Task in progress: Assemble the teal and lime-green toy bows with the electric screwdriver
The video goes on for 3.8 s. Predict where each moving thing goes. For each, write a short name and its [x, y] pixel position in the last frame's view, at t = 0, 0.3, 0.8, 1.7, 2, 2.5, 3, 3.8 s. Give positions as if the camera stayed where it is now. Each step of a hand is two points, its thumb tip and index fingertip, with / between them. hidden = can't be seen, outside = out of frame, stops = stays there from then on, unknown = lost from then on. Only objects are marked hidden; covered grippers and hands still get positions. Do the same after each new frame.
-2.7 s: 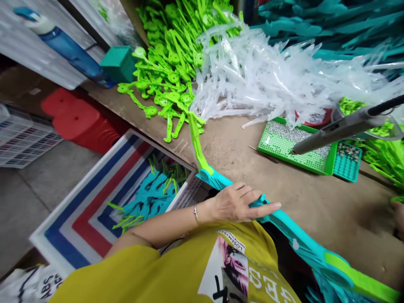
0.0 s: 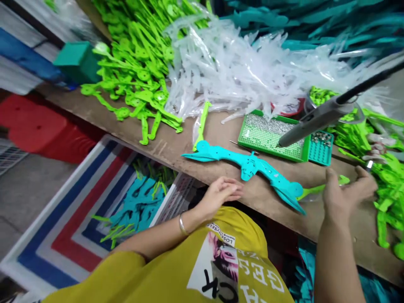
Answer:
teal toy bow with lime-green limbs: [250, 166] [247, 162] [243, 170] [250, 176] [250, 178] [248, 177] [261, 171] [256, 175]
left hand: [240, 186]/[236, 184] [208, 164]/[206, 166] [202, 162]/[207, 161] [199, 161]/[202, 158] [199, 157]/[207, 153] [209, 156]/[210, 157] [224, 177]/[221, 171] [247, 172]/[252, 166]

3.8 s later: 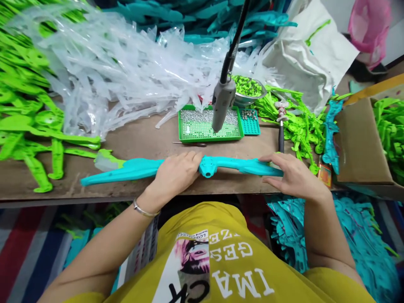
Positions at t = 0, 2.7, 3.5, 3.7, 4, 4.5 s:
teal bow body half-shell: [331, 130] [331, 120] [205, 161] [205, 159] [206, 157] [201, 165]
thin red and blue LED wires: hidden [345, 125] [215, 178] [202, 180] stops
left hand: [197, 166]/[200, 159] [229, 176]/[233, 158] [171, 176]/[177, 167] [171, 170]/[178, 160] [199, 166]/[201, 150] [190, 174]/[195, 156]
right hand: [264, 177]/[260, 162] [302, 138]/[307, 140] [195, 206]/[193, 191] [225, 183]/[223, 187] [262, 127]/[256, 122] [257, 118]/[254, 119]

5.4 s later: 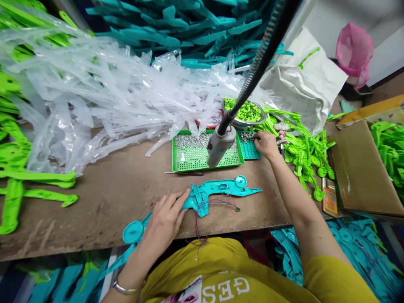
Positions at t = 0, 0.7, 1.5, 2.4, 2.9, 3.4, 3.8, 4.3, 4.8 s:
thin red and blue LED wires: [197, 224] [197, 224] [197, 224] [197, 224] [197, 224] [197, 224] [199, 228] [198, 231] [204, 237]
left hand: [186, 207]/[192, 189] [186, 207]/[192, 190] [185, 213]/[194, 193] [185, 211]/[192, 193] [186, 210]/[193, 192] [186, 204]/[192, 187] [182, 214]/[187, 201] [204, 229]/[198, 235] [200, 215]/[193, 215]
right hand: [257, 140]/[253, 138] [256, 138]/[254, 137] [224, 190]/[219, 191] [232, 173]/[229, 173] [227, 185]/[224, 186] [237, 193]/[229, 187] [238, 213]/[237, 203] [241, 205]/[245, 194] [239, 207]/[241, 204]

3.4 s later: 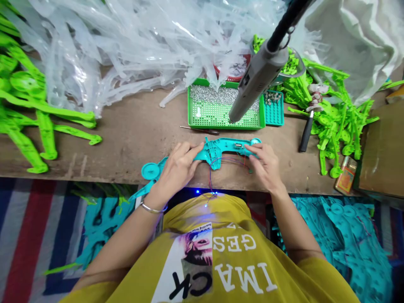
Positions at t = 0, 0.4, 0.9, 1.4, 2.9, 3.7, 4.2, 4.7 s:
thin red and blue LED wires: [210, 179] [210, 181] [210, 181] [217, 186] [230, 192] [241, 196] [273, 163] [266, 166]
left hand: [200, 158]/[206, 143] [197, 165]/[201, 155] [216, 182]/[210, 186] [215, 168]/[206, 169] [214, 190]/[204, 170] [254, 184]/[243, 169] [199, 195]/[191, 203] [147, 191]/[152, 185]
right hand: [252, 155]/[244, 149] [249, 175]/[249, 166] [254, 167]/[260, 158] [253, 168]/[255, 165] [242, 197]/[246, 192] [256, 223]/[262, 225] [353, 161]/[363, 165] [332, 183]/[333, 184]

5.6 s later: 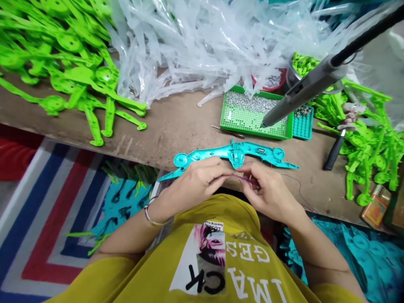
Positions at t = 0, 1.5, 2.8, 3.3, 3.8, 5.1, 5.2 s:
thin red and blue LED wires: [243, 178] [253, 167] [247, 166] [247, 167] [241, 162] [232, 158] [232, 157]
left hand: [227, 175]/[237, 177] [221, 156]/[224, 153] [228, 157]/[230, 157] [228, 156]/[230, 160] [224, 161]/[227, 157] [217, 154]/[218, 156] [216, 154]/[216, 156]
right hand: [244, 182]/[235, 173] [255, 153]/[253, 156] [251, 153]/[248, 156] [249, 153]/[247, 156] [242, 156]/[240, 159] [243, 158]/[238, 156] [245, 157]/[241, 152]

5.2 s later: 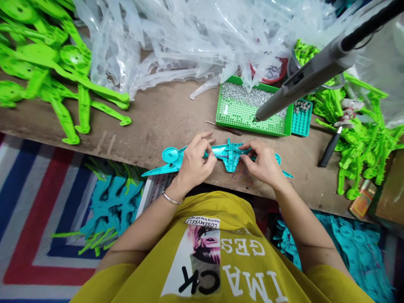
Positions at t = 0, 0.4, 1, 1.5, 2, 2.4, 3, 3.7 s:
teal bow body half-shell: [231, 155] [230, 156] [232, 156] [237, 154] [236, 154] [239, 156] [256, 158] [237, 160]
thin red and blue LED wires: [229, 157] [227, 158] [227, 158] [182, 146] [178, 144] [176, 143] [184, 142] hidden
left hand: [211, 153]/[212, 155] [213, 158]/[212, 160] [213, 160]/[214, 163] [136, 140]/[132, 140] [146, 139]/[137, 144] [152, 134]/[142, 142] [158, 138]/[157, 140] [67, 116]/[67, 110]
right hand: [243, 156]/[238, 150] [239, 159]/[239, 145] [239, 157]/[239, 148] [247, 148]/[244, 146] [240, 182]/[241, 179] [256, 160]/[247, 159] [271, 162]/[263, 158] [211, 139]/[213, 133]

